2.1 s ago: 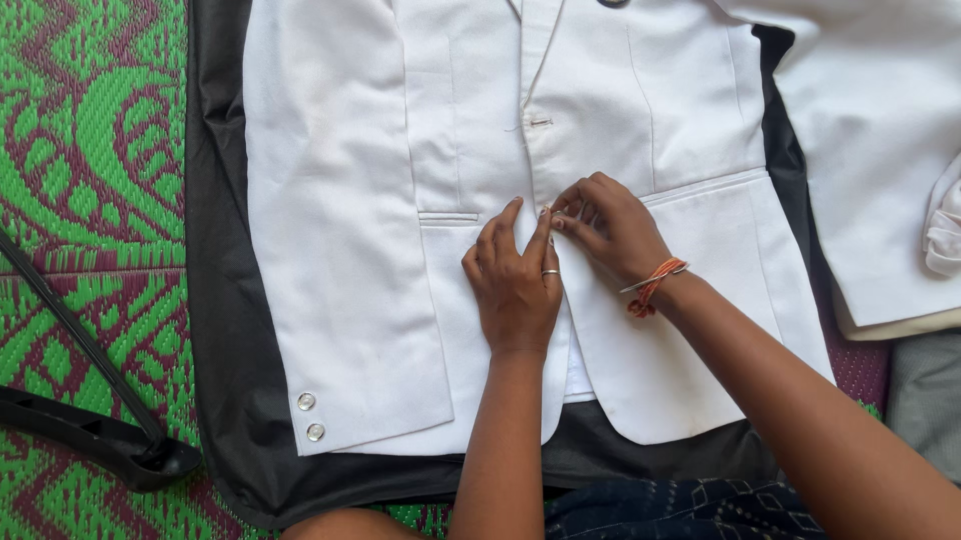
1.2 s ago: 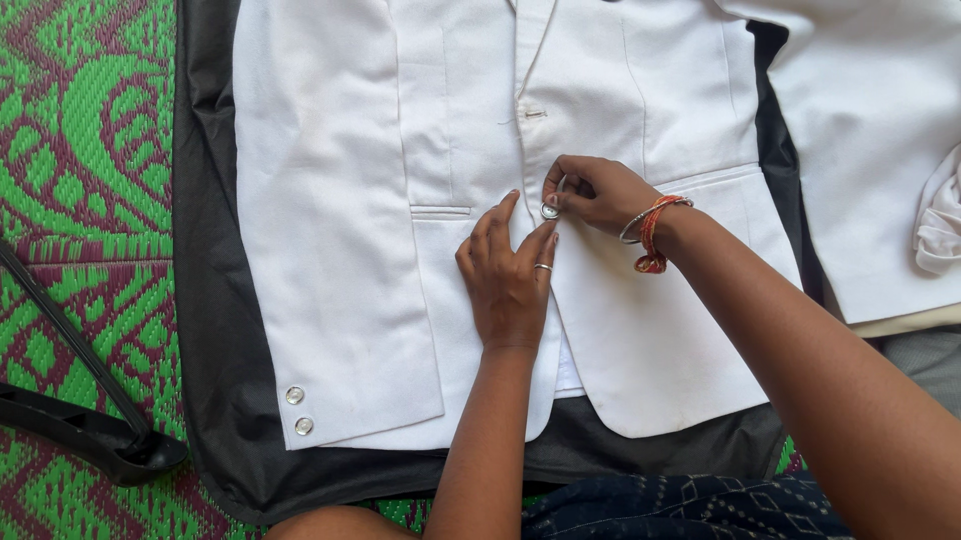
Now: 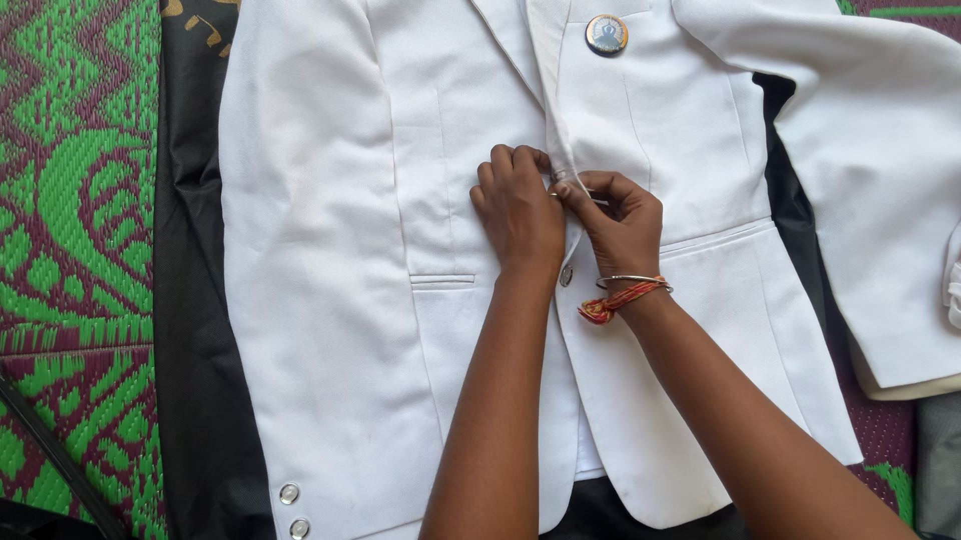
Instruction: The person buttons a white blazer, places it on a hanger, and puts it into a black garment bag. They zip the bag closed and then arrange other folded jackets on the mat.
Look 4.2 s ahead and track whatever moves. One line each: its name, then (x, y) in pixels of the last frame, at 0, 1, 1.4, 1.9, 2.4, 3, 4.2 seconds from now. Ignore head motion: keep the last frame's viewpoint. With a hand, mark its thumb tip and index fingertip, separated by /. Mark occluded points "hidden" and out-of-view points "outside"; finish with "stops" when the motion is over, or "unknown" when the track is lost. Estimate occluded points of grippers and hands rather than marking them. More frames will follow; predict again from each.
left hand: (555, 186)/(539, 169) (548, 178)/(539, 166) (530, 194)/(543, 173) (547, 191)/(541, 171) (552, 205)/(529, 171) stops
right hand: (564, 186)/(566, 178) (558, 173)/(556, 166) (552, 179)/(557, 169) (553, 181)/(567, 175) (547, 180)/(564, 170) (544, 160)/(553, 165) (538, 154)/(549, 155)

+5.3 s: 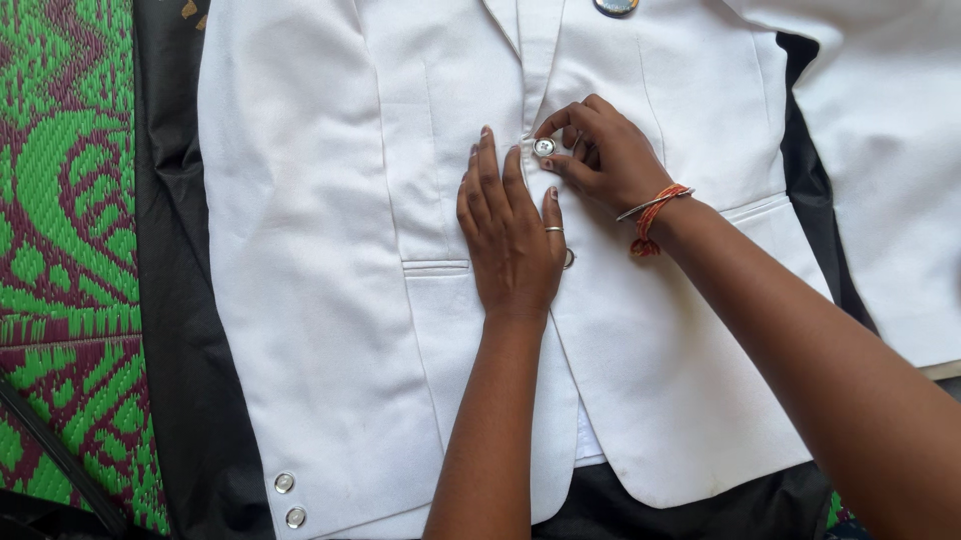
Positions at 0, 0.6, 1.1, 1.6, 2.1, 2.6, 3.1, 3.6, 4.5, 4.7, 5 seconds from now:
white blazer: (541, 159) (540, 158) (537, 158) (533, 147) (525, 145) (523, 142) (520, 133) (518, 126) (523, 150) stops
left hand: (554, 188)/(513, 143) (539, 198)/(511, 135) (534, 181)/(516, 160) (538, 115)/(519, 132) (508, 88)/(491, 93) (527, 80)/(496, 52) outside/(506, 33) outside (515, 189)/(504, 189) (531, 187)/(513, 196) (522, 211)/(502, 183)
right hand: (541, 164)/(546, 133) (528, 151)/(560, 140) (525, 308)/(541, 228) (527, 257)/(539, 185) (507, 250)/(521, 175) (494, 241)/(513, 159) (490, 234)/(513, 155) (490, 234)/(515, 150) (691, 225)/(724, 161) (730, 232)/(767, 177) (709, 253)/(755, 200)

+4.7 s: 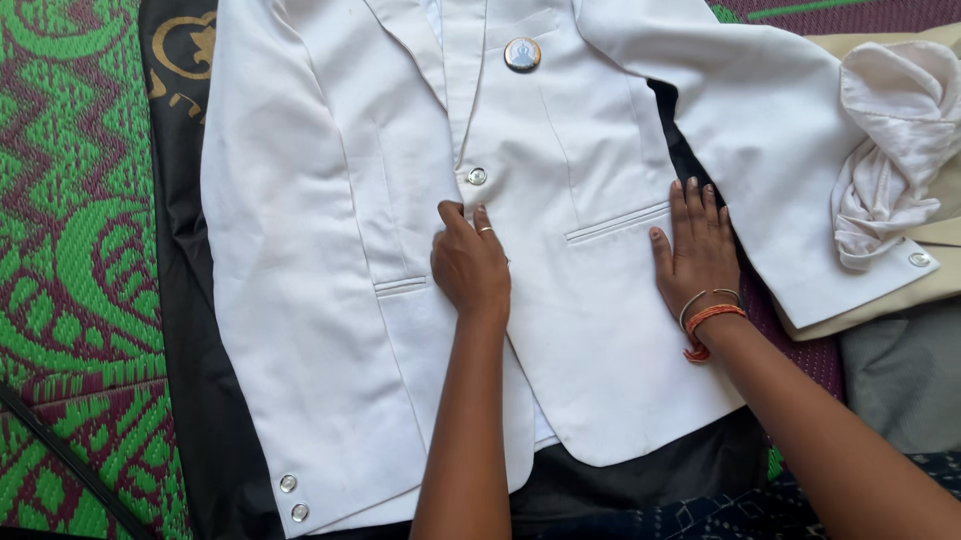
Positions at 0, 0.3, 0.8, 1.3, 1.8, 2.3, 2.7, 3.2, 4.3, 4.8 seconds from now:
white blazer: (478, 180) (477, 184) (475, 186) (479, 187) (475, 177) (493, 179) (499, 184) (501, 179) (516, 191) (505, 185)
left hand: (482, 213)/(470, 223) (478, 233)/(459, 213) (496, 228)/(481, 175) (494, 225)/(481, 170) (503, 223)/(479, 174) (426, 313)/(405, 259) (453, 251)/(444, 199) (431, 292)/(404, 248) (430, 294)/(404, 245) (426, 292)/(407, 257)
right hand: (657, 233)/(678, 184) (642, 252)/(670, 203) (603, 135)/(628, 87) (603, 112)/(633, 74) (633, 216)/(661, 165) (450, 306)/(434, 249) (447, 308)/(452, 248) (452, 302)/(447, 243) (319, 73)/(313, 18) (384, 220)/(382, 165)

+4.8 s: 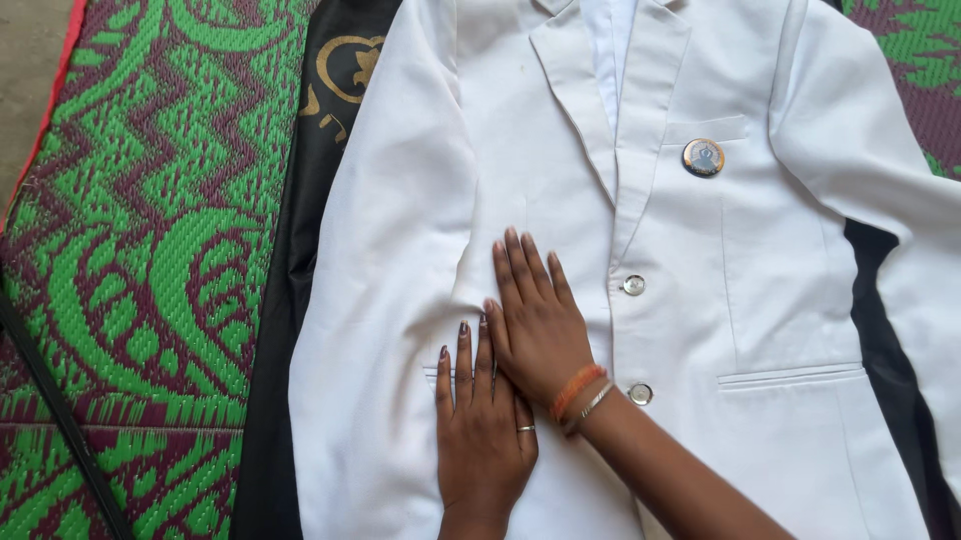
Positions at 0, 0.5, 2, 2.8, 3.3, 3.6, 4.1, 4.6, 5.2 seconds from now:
white blazer: (623, 285) (624, 284) (620, 287) (590, 278) (590, 278) (612, 273) (674, 321) (653, 307) (648, 354)
left hand: (516, 394)/(505, 347) (520, 407)/(504, 340) (423, 461)/(417, 461) (674, 529)/(587, 408) outside/(592, 403) outside/(613, 405) outside/(615, 410) outside/(617, 411) (494, 460)/(502, 427)
right hand: (488, 298)/(501, 237) (484, 214)/(505, 157) (486, 480)/(497, 427) (752, 376)/(774, 346) outside outside (900, 430)/(920, 395) outside/(683, 494) (552, 469)/(574, 378)

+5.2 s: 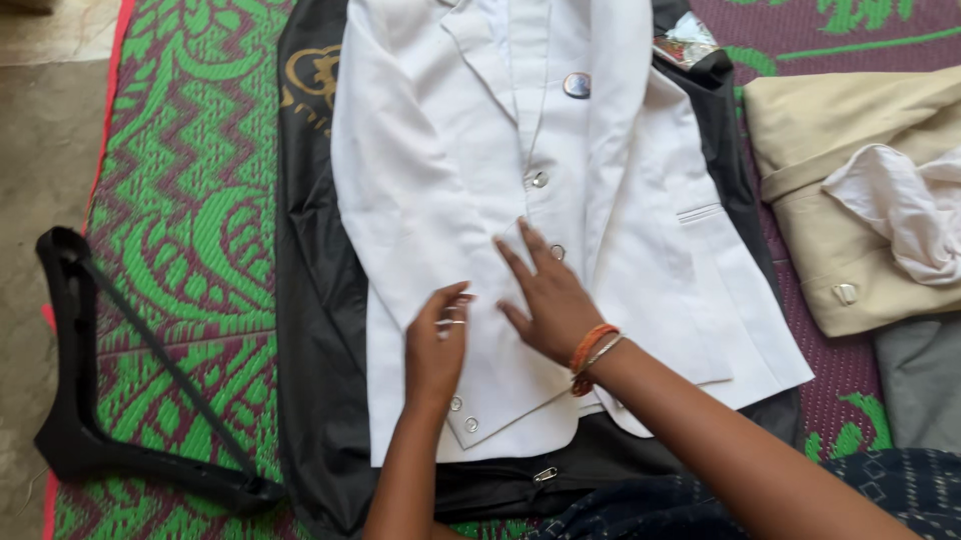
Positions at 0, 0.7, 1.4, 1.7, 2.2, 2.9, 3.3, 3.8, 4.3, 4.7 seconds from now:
black plastic hanger: (113, 397) (103, 413) (69, 272) (93, 281) (307, 325) (314, 339) (326, 336) (311, 330) (466, 244) (554, 136)
left hand: (459, 312)/(462, 293) (226, 448)/(189, 458) (169, 348)/(164, 360) (214, 365)/(186, 336) (370, 389)/(357, 355) (73, 404)/(138, 339) (183, 314)/(185, 316) (146, 351)/(145, 352) (402, 248)/(356, 246) (472, 209)/(449, 185)
right hand: (499, 307)/(501, 238) (417, 408)/(400, 311) (453, 291)/(453, 274) (479, 272)/(477, 266) (437, 272)/(435, 275) (388, 267)/(362, 279) (392, 270)/(364, 281) (390, 287)/(394, 261) (534, 214)/(529, 194) (606, 154)/(618, 143)

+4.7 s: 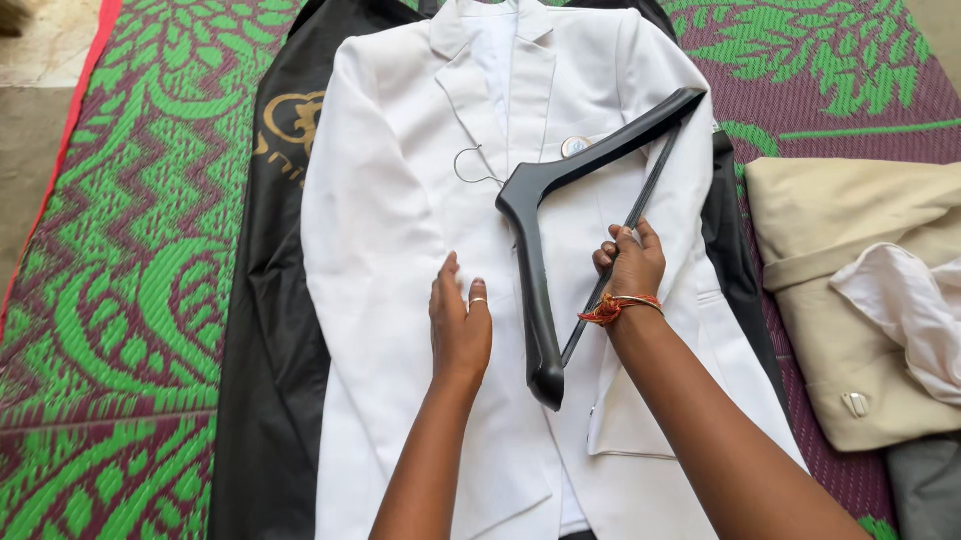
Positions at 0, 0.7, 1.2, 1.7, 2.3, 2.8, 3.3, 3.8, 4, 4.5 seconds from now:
white blazer: (518, 270) (518, 270) (516, 204) (515, 204) (524, 202) (524, 202) (524, 202) (519, 213) (521, 213) (520, 204)
black plastic hanger: (571, 210) (554, 170) (650, 43) (603, 47) (540, 81) (500, 65) (520, 74) (518, 71) (515, 68) (497, 88)
left hand: (477, 285)/(453, 255) (502, 173)/(501, 171) (467, 149)/(470, 130) (473, 131)/(468, 87) (577, 152)/(571, 134) (567, 152)/(560, 102) (561, 129)/(542, 119) (556, 120)/(538, 119) (554, 119)/(536, 115) (537, 145)/(518, 131)
right hand: (624, 232)/(636, 220) (564, 158)/(550, 104) (690, 27)/outside (614, 47)/(637, 15) (635, 109)/(658, 112) (573, 77)/(586, 69) (628, 77)/(605, 74) (587, 99)/(592, 96) (666, 85)/(651, 77) (583, 94)/(589, 83)

